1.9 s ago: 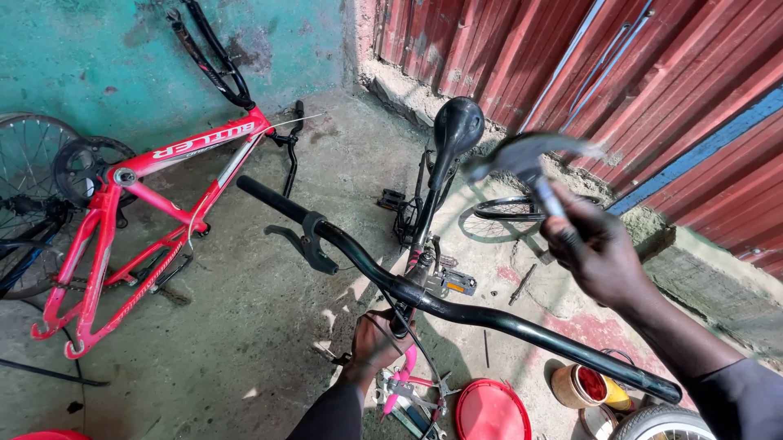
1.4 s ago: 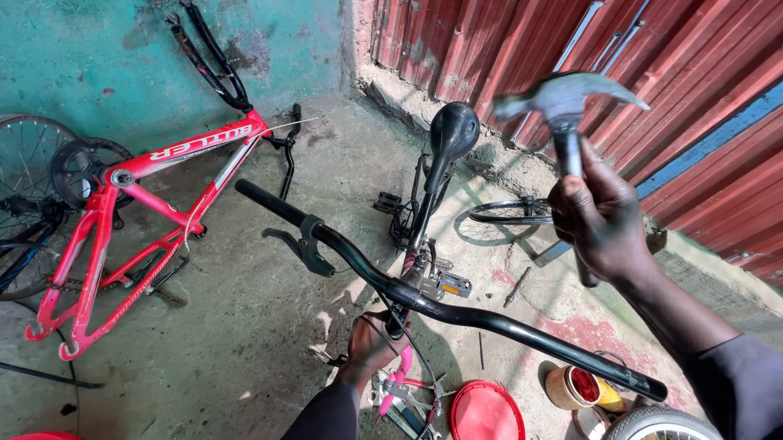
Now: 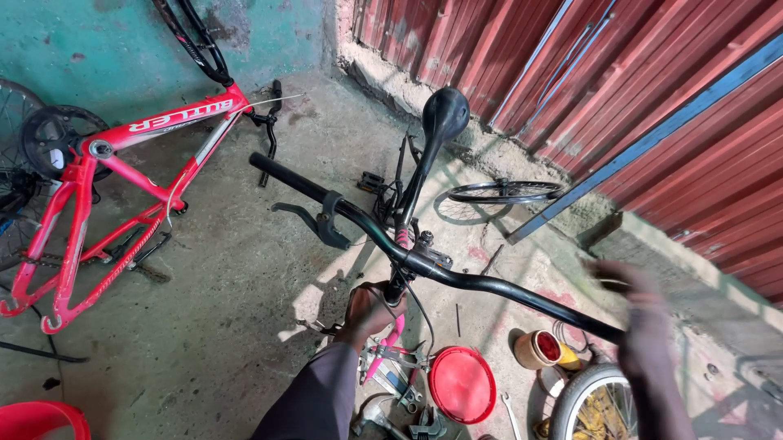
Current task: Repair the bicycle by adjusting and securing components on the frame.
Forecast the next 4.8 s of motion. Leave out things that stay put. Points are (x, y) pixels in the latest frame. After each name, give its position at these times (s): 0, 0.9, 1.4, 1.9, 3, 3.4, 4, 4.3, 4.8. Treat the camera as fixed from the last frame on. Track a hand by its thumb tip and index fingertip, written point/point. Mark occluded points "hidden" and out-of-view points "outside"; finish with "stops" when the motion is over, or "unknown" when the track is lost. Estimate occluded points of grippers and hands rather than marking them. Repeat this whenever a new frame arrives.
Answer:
black handlebar with stem and brake lever: (418, 264) (439, 265) (507, 286) (515, 308) (513, 307) (529, 298) (588, 326) (492, 381) outside
black bicycle frame with saddle and pink fork: (404, 230) (411, 238) (409, 236) (412, 239) (409, 237) (409, 239) (409, 236) (418, 241) (421, 238)
left hand: (403, 292)/(397, 299) (417, 300)/(402, 300) (419, 296)/(404, 307) (420, 310)/(410, 315) (420, 317)/(403, 318) (421, 318)/(405, 320) (420, 315)/(399, 308) (428, 311)/(409, 309) (424, 309)/(409, 309)
right hand: (614, 283)/(593, 266) (527, 363)/(548, 339) (546, 242)/(517, 227) (465, 271)/(458, 257) (454, 252)/(455, 256) (463, 243)/(490, 267) (586, 252)/(588, 274) (495, 350)/(500, 344) (428, 414)/(429, 424)

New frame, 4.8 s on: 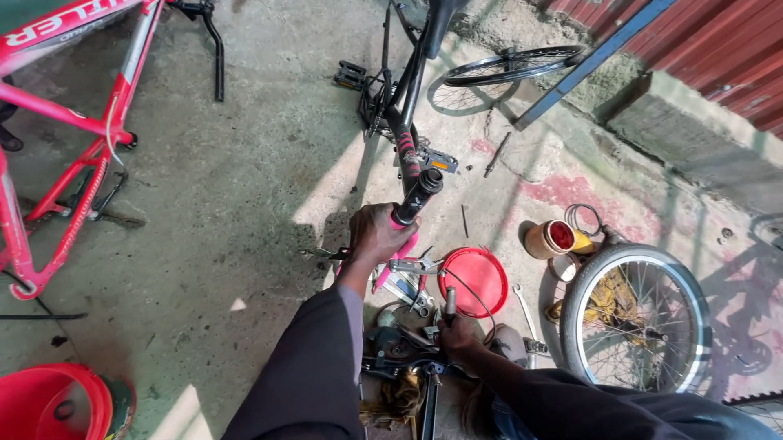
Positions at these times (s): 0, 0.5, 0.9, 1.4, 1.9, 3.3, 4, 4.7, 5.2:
black handlebar with stem and brake lever: (443, 361) (456, 319) (482, 332) stops
black bicycle frame with saddle and pink fork: (404, 138) (384, 114) (400, 130) (418, 128) (397, 131) (412, 129) (397, 146) (414, 148) (417, 150)
black headset locknut: (431, 181) (431, 181) (431, 181) (449, 185) (430, 185) (444, 182) (426, 201) (459, 198) (462, 201)
left hand: (417, 223)/(400, 224) (380, 196)/(367, 209) (409, 220)/(402, 226) (421, 218)/(411, 222) (409, 233)/(401, 224) (418, 231)/(410, 220) (436, 245)/(398, 234) (446, 233)/(432, 238) (449, 235)/(434, 240)
right hand: (435, 321)/(437, 329) (450, 285)/(456, 287) (433, 252)/(438, 215) (433, 175)/(456, 173) (412, 194)/(432, 184) (431, 186)/(452, 177) (409, 216)/(431, 195) (453, 196)/(469, 189) (461, 203)/(456, 194)

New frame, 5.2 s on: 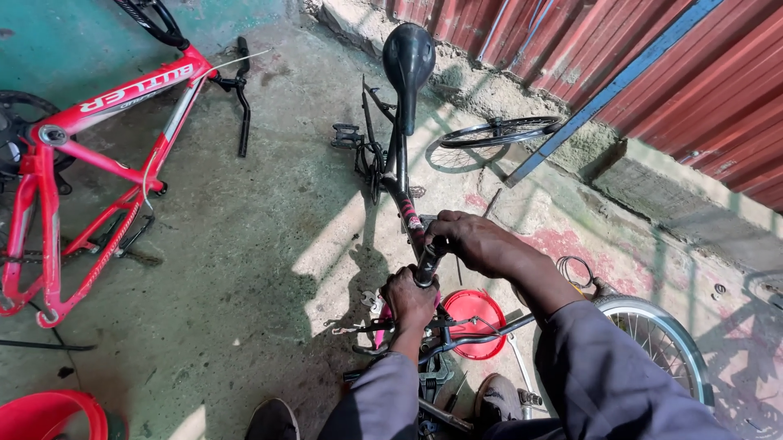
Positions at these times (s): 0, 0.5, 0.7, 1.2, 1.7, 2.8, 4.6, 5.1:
black bicycle frame with saddle and pink fork: (406, 204) (407, 204) (406, 204) (407, 204) (421, 194) (401, 203) (418, 218) (434, 212)
black headset locknut: (437, 246) (441, 245) (439, 244) (443, 243) (475, 224) (447, 247) stops
left hand: (433, 278)/(420, 283) (433, 278)/(422, 281) (434, 280)/(423, 281) (437, 280)/(425, 283) (446, 268)/(424, 254) (380, 269)/(378, 277) (429, 287)/(429, 296) outside
right hand: (437, 248)/(433, 240) (434, 251)/(429, 251) (437, 242)/(439, 227) (434, 249)/(440, 228) (468, 207)/(481, 216) (448, 260)/(442, 263) (460, 280)/(468, 252) (482, 290)/(491, 252)

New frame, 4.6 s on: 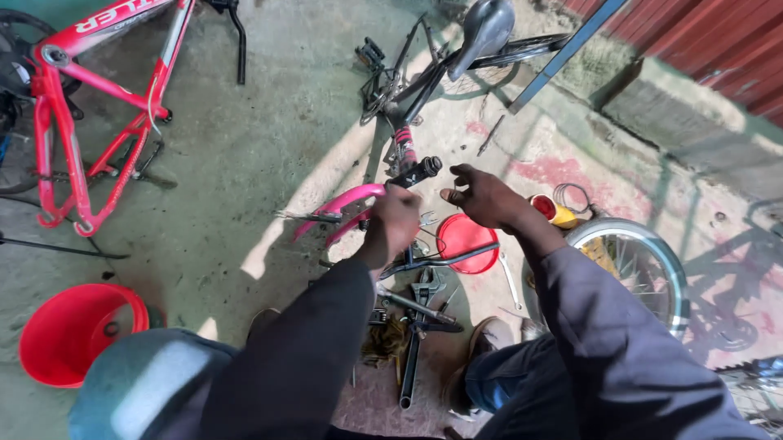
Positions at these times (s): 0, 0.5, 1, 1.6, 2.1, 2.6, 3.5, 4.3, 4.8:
black bicycle frame with saddle and pink fork: (403, 131) (418, 124) (408, 128) (413, 125) (406, 136) (402, 128) (396, 129) (398, 127) (402, 124)
black headset locknut: (432, 165) (432, 165) (442, 173) (448, 163) (435, 171) stops
left hand: (415, 196)/(416, 206) (396, 366)/(388, 353) (398, 154)/(398, 156) (415, 204)/(412, 202) (406, 217)/(394, 210) (387, 187)/(387, 188) (428, 185)/(422, 157) (413, 183)/(418, 166) (419, 189)/(421, 173)
right hand: (444, 189)/(454, 166) (461, 195)/(474, 163) (446, 168)/(451, 162) (445, 156)/(448, 168) (434, 164)/(440, 165) (433, 152)/(449, 155) (434, 155)/(438, 156) (442, 170)/(433, 160) (429, 170)/(433, 161)

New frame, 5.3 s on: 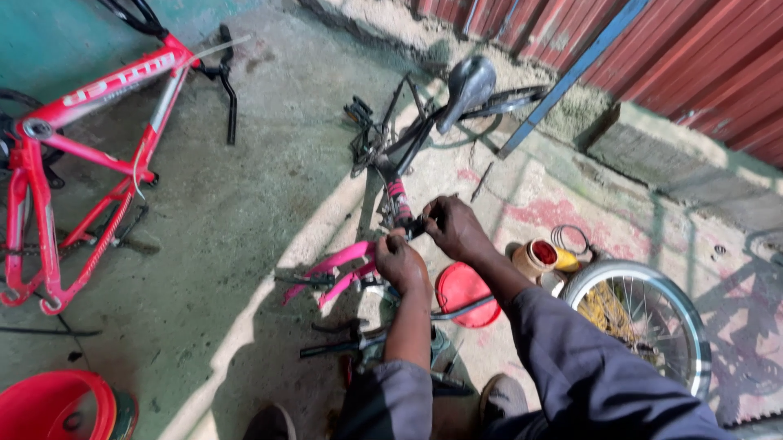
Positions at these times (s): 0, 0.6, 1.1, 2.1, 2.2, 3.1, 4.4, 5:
left hand: (392, 238)/(403, 230) (385, 233)/(396, 230) (398, 225)/(404, 218) (408, 226)/(410, 219) stops
right hand: (423, 222)/(428, 215) (422, 222)/(430, 222) (439, 213)/(434, 213) (421, 219)/(427, 220) (421, 216)/(428, 219) (424, 213)/(422, 217) (422, 230)/(425, 216) (421, 231)/(425, 218)

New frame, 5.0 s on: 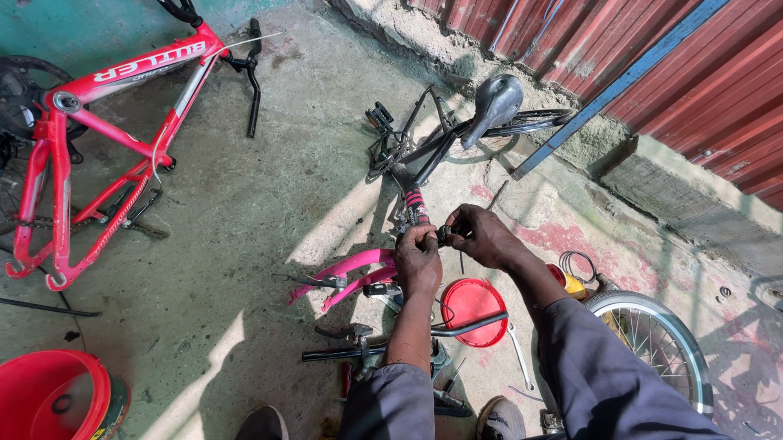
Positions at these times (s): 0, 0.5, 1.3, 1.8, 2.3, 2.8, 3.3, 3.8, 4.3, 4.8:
left hand: (430, 235)/(433, 229) (430, 235)/(434, 228) (400, 223)/(423, 226) (386, 257)/(380, 265) (389, 250)/(395, 258) (392, 239)/(401, 261) (397, 230)/(401, 249) (404, 248)/(406, 263) (396, 238)/(398, 263) (400, 238)/(409, 258)
right hand: (445, 240)/(450, 228) (445, 236)/(450, 226) (450, 211)/(456, 215) (440, 233)/(450, 236) (438, 208)/(451, 232) (446, 218)/(446, 232) (434, 210)/(429, 224) (437, 217)/(431, 230) (423, 244)/(437, 233) (436, 241)/(434, 226)

